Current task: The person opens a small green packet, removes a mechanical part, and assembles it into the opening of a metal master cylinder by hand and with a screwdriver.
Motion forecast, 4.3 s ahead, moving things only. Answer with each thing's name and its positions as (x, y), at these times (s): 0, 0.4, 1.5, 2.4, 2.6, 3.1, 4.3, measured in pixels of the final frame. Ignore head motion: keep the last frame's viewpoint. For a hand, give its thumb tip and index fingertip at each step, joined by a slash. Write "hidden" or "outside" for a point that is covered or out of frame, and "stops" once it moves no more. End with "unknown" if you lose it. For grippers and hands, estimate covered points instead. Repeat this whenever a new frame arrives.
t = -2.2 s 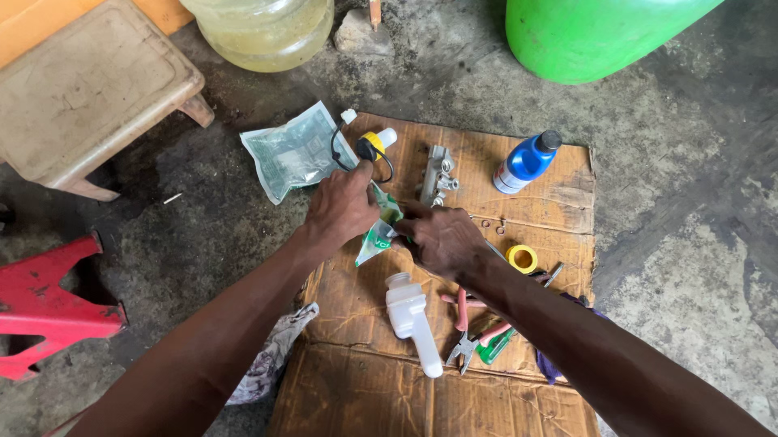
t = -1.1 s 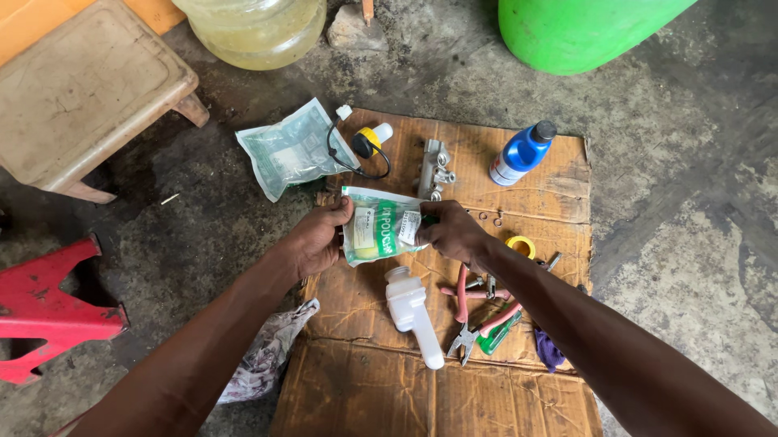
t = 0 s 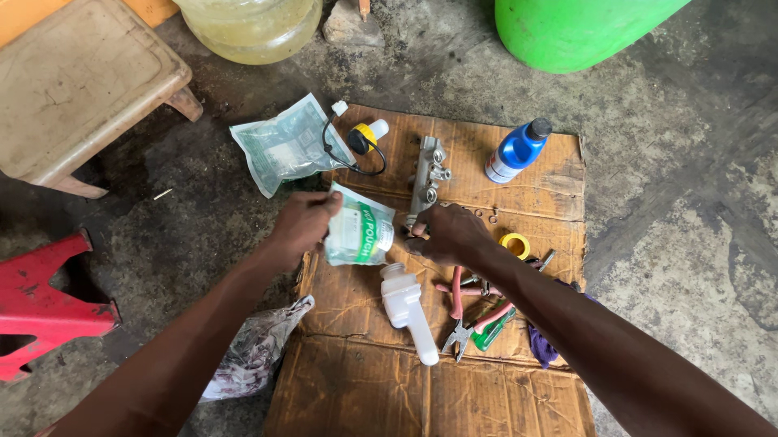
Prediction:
green and white VCI pouch: (359, 228) (354, 225) (345, 222) (261, 254) stops
small yellow plastic bag: hidden hidden (395, 211) (386, 207) (384, 210) (367, 232) (404, 225)
left hand: (338, 199)/(343, 205) (326, 195)/(336, 206) (323, 198)/(328, 208) (380, 244)/(377, 193) (391, 224)/(396, 199) (357, 197)/(369, 226) (394, 197)/(394, 230)
right hand: (408, 249)/(417, 235) (404, 252)/(406, 238) (418, 201)/(414, 213) (411, 192)/(407, 207) (413, 189)/(412, 208) (400, 230)/(408, 216) (432, 185)/(396, 203)

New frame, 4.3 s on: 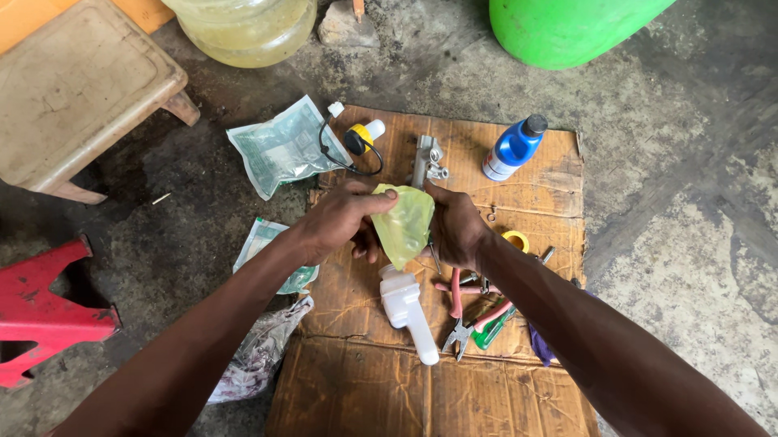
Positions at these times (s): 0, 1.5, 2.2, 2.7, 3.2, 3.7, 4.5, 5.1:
small yellow plastic bag: (402, 223) (311, 217) (293, 223) (293, 223) (293, 223) (344, 222) (366, 210) (363, 208)
dark metal piston with spring: hidden (395, 230) (366, 203) (339, 205) (320, 205) (338, 207) (357, 193) (357, 208)
dark metal piston with spring: hidden hidden (363, 216) (338, 217) (315, 218) (331, 219) (355, 207) (349, 225)
left hand: (391, 195)/(391, 228) (355, 190)/(365, 210) (356, 189)/(378, 198) (336, 183)/(350, 190) (314, 183)/(319, 193) (332, 194)/(335, 199) (349, 196)/(345, 181) (336, 218)/(331, 188)
right hand: (430, 182)/(394, 202) (382, 219)/(375, 223) (396, 208)/(376, 188) (379, 192)/(364, 182) (362, 230)/(363, 207) (376, 224)/(370, 207) (404, 193)/(402, 194) (403, 203)/(403, 201)

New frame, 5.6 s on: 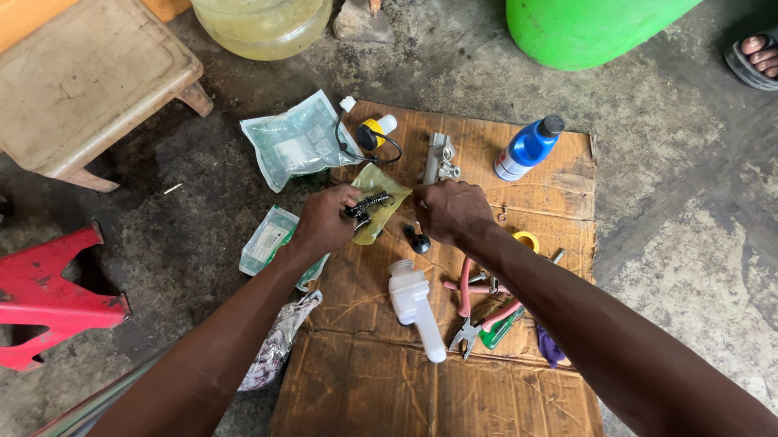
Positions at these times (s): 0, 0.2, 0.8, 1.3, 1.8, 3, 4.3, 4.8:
dark metal piston with spring: (368, 203) (368, 203) (346, 191) (356, 188) (355, 195) (366, 202) (359, 195) hidden
left hand: (353, 220)/(359, 195) (352, 218)/(361, 197) (338, 202)/(342, 188) (345, 208)/(349, 190) (347, 212)/(358, 192) (362, 208)/(368, 189) (368, 203)/(363, 192) (361, 220)/(358, 208)
right hand: (421, 202)/(421, 206) (416, 202)/(414, 201) (398, 213)/(393, 203) (376, 197)/(366, 198) (386, 196)/(383, 195) (379, 202)/(368, 194) (401, 200)/(395, 191) (407, 209)/(400, 199)

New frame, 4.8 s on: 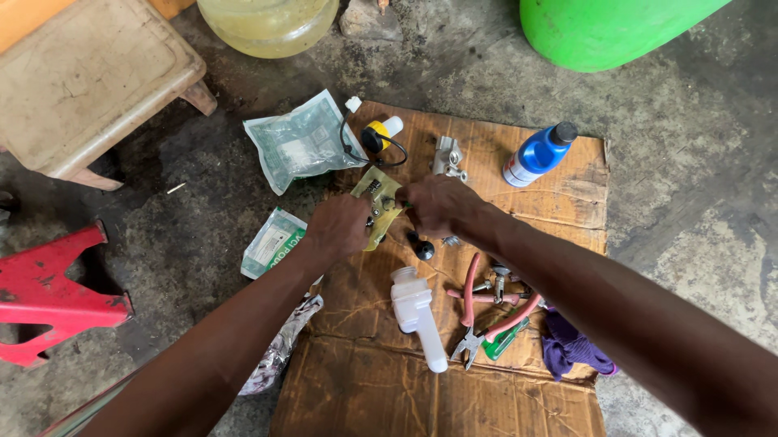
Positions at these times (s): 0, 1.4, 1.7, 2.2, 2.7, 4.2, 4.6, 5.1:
dark metal piston with spring: hidden (365, 220) (378, 218) (376, 210) (374, 219) (380, 220) (380, 220) (339, 209)
left hand: (363, 228)/(359, 215) (355, 215)/(359, 212) (373, 217)/(382, 211) (375, 212)/(385, 207) (375, 222)/(386, 212) (378, 220)/(383, 214) (384, 223)/(386, 216) (334, 205)/(344, 198)
right hand: (410, 218)/(403, 207) (404, 212)/(398, 203) (411, 220)/(399, 217) (404, 225)/(403, 216) (402, 230)/(398, 220) (396, 228)/(393, 215) (398, 228)/(396, 216) (395, 209)/(395, 201)

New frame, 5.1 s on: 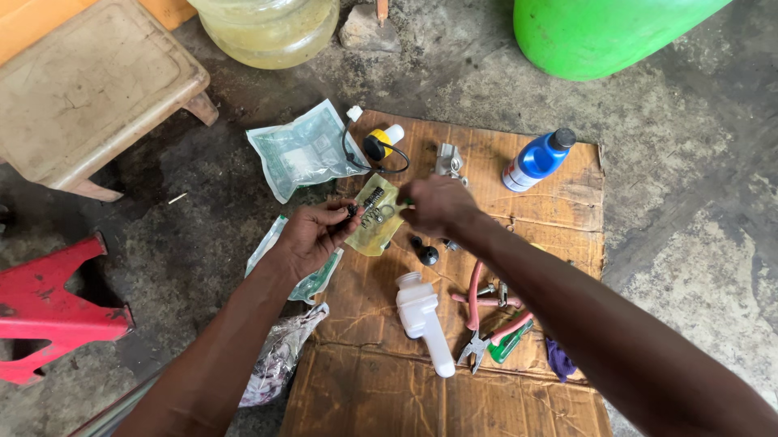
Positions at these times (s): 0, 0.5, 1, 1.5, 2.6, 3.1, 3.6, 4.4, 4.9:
dark metal piston with spring: (346, 215) (343, 211) (385, 212) (388, 213) (379, 215) (381, 216) (384, 221) (391, 195) (389, 203)
small green-handled screwdriver: (429, 203) (431, 192) (433, 181) (436, 188) (432, 208) (421, 213) (422, 218) (424, 199) (422, 214)
left hand: (342, 211)/(352, 204) (337, 209)/(346, 202) (380, 214)/(392, 209) (385, 214)/(396, 210) (386, 220)/(395, 208) (388, 220)/(395, 213) (392, 226)/(399, 219) (388, 202)/(395, 191) (394, 208)/(400, 201)
right hand: (402, 215)/(401, 207) (367, 233)/(373, 212) (419, 196)/(409, 192) (420, 203)/(411, 195) (409, 212)/(414, 229) (407, 224)/(412, 227) (406, 222)/(416, 245) (409, 213)/(414, 191) (417, 225)/(415, 206)

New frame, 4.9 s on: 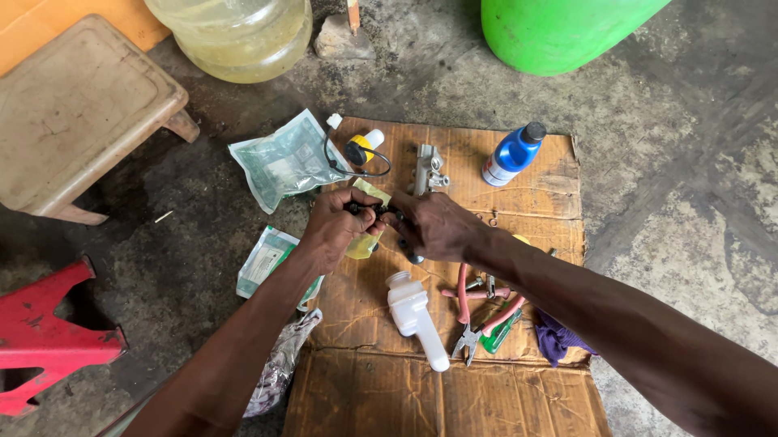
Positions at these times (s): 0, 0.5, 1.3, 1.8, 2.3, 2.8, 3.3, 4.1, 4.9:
small green-handled screwdriver: (401, 217) (418, 224) (419, 197) (412, 210) (402, 211) (453, 231) (485, 229) hidden hidden
blue bottle with black cap: (514, 154) (514, 154) (514, 154) (514, 154) (514, 154) (514, 154) (514, 154) (501, 169) (413, 221)
left hand: (375, 214)/(380, 206) (387, 218)/(389, 213) (369, 207)/(378, 206) (361, 202)/(368, 210) (365, 207)/(364, 211) (372, 212)/(368, 222) (365, 230)/(357, 214) (444, 202)/(428, 187) (418, 247)/(431, 219)
right hand: (396, 228)/(394, 210) (397, 209)/(396, 231) (396, 209)/(402, 215) (393, 224)/(392, 212) (387, 223)/(394, 220) (440, 242)/(437, 233) (470, 234)/(472, 229) (487, 174)/(512, 158) (423, 201)/(441, 195)

